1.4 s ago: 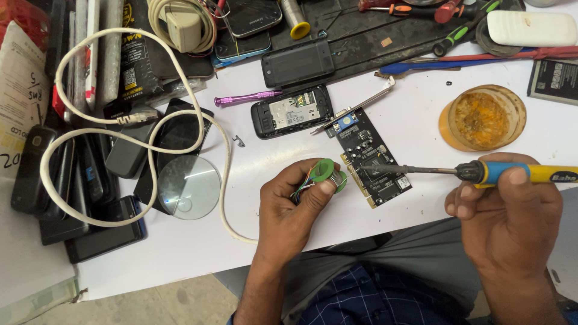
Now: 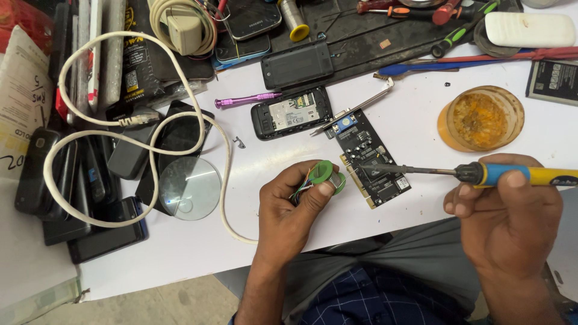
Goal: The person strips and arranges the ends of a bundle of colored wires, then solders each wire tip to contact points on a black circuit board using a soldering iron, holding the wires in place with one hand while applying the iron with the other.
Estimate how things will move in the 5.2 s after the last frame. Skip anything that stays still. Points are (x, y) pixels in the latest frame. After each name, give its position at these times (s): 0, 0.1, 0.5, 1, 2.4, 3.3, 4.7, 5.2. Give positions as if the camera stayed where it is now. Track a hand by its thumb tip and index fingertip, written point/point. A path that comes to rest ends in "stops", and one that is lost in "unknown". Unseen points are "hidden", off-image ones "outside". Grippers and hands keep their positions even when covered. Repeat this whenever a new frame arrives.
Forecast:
blue and yellow soldering iron: (479, 174) (479, 174) (479, 174) (480, 175) (477, 176) (494, 174) (499, 175) (499, 180)
small green solder spool: (328, 177) (328, 177) (327, 176) (328, 176) (329, 178) (306, 172) stops
bundle of colored wires from a white cable: (303, 187) (303, 187) (303, 186) (304, 186) (305, 186) (275, 183) (327, 205) (312, 207)
left hand: (329, 184)/(331, 169) (330, 184)/(331, 169) (330, 184)/(331, 168) (330, 183)/(331, 168) (330, 184)/(332, 169) (314, 200)/(281, 156) (334, 213)/(329, 194) (331, 204)/(331, 201)
right hand: (516, 176)/(486, 183) (515, 177)/(486, 182) (517, 176)/(487, 181) (517, 177)/(486, 185) (515, 177)/(485, 184) (532, 182)/(498, 187) (537, 182)/(500, 191) (536, 186)/(499, 198)

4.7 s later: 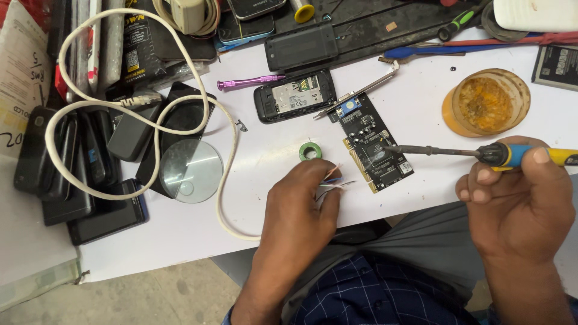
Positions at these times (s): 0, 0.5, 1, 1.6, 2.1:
blue and yellow soldering iron: (502, 155) (503, 160) (474, 168) (467, 168) (465, 169)
bundle of colored wires from a white cable: (331, 182) (316, 184) stops
left hand: (338, 191)/(333, 171) (335, 181)/(335, 179) (338, 182)/(339, 177) stops
right hand: (540, 162)/(503, 171) (540, 166)/(502, 178) (512, 166)/(477, 181) (501, 164)/(467, 175) (501, 165)/(464, 177)

